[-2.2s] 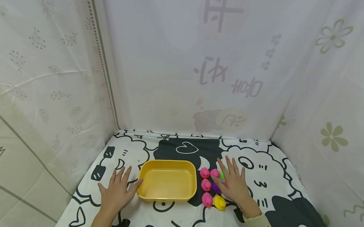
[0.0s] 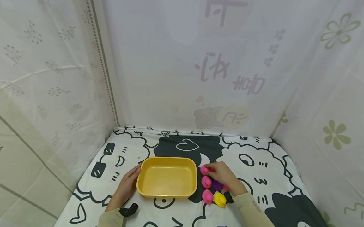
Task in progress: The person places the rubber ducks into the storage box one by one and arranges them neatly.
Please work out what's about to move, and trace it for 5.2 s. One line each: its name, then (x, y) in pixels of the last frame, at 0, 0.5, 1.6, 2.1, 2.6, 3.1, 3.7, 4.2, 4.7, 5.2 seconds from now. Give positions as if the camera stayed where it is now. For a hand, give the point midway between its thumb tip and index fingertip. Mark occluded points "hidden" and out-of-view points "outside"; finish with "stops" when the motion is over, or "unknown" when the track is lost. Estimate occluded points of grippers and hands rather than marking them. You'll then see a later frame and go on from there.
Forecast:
pink rubber duck: (205, 170) (205, 169) (200, 157) (191, 158) (182, 160) (173, 160) (159, 165) (154, 170) stops
right hand: (201, 171) (201, 169) (196, 158) (187, 158) (178, 161) (168, 160) (153, 164) (148, 169) (146, 171) (145, 172)

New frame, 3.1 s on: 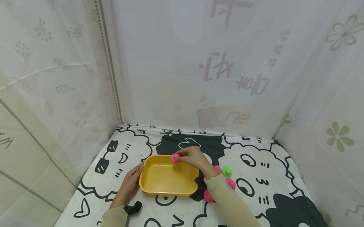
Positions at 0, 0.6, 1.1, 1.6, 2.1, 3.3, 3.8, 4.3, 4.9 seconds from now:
pink rubber duck: (175, 158) (161, 163) (157, 167) stops
right hand: (170, 158) (156, 162) (150, 167) (149, 169) (148, 170) (149, 163) (157, 158) (180, 154) (209, 158)

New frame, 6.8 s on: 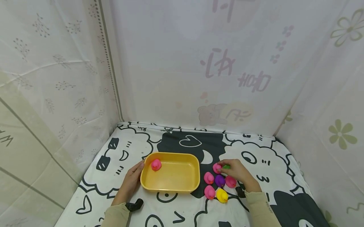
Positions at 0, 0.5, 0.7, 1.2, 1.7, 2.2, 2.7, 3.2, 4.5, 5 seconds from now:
pink rubber duck: (217, 168) (217, 167) (217, 167) (218, 166) (217, 165) (214, 162) (210, 156) (203, 153) (171, 159) (168, 163)
right hand: (213, 169) (213, 168) (213, 168) (213, 167) (213, 165) (210, 162) (206, 155) (199, 153) (165, 158) (162, 162)

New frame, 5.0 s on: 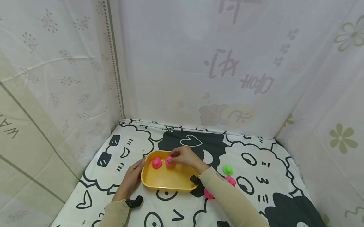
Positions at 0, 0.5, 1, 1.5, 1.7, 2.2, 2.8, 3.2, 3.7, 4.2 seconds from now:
right hand: (164, 160) (163, 162) (162, 166) (162, 165) (162, 165) (162, 165) (164, 162) (166, 159) (176, 156) (201, 156)

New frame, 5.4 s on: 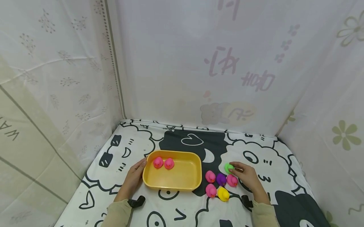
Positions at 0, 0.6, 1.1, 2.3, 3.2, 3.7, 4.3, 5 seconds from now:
green rubber duck: (229, 168) (229, 168) (229, 168) (214, 157) (191, 155) (182, 159) (181, 165) (179, 164)
right hand: (226, 168) (226, 168) (226, 169) (211, 158) (186, 155) (177, 160) (175, 165) (174, 165)

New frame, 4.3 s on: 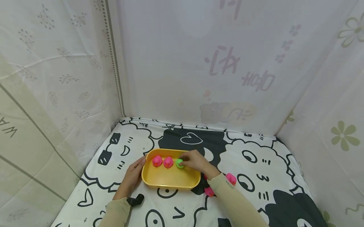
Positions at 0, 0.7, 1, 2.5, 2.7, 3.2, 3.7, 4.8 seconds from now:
right hand: (174, 163) (173, 163) (173, 163) (187, 155) (195, 154) (218, 157) (226, 173) (228, 178)

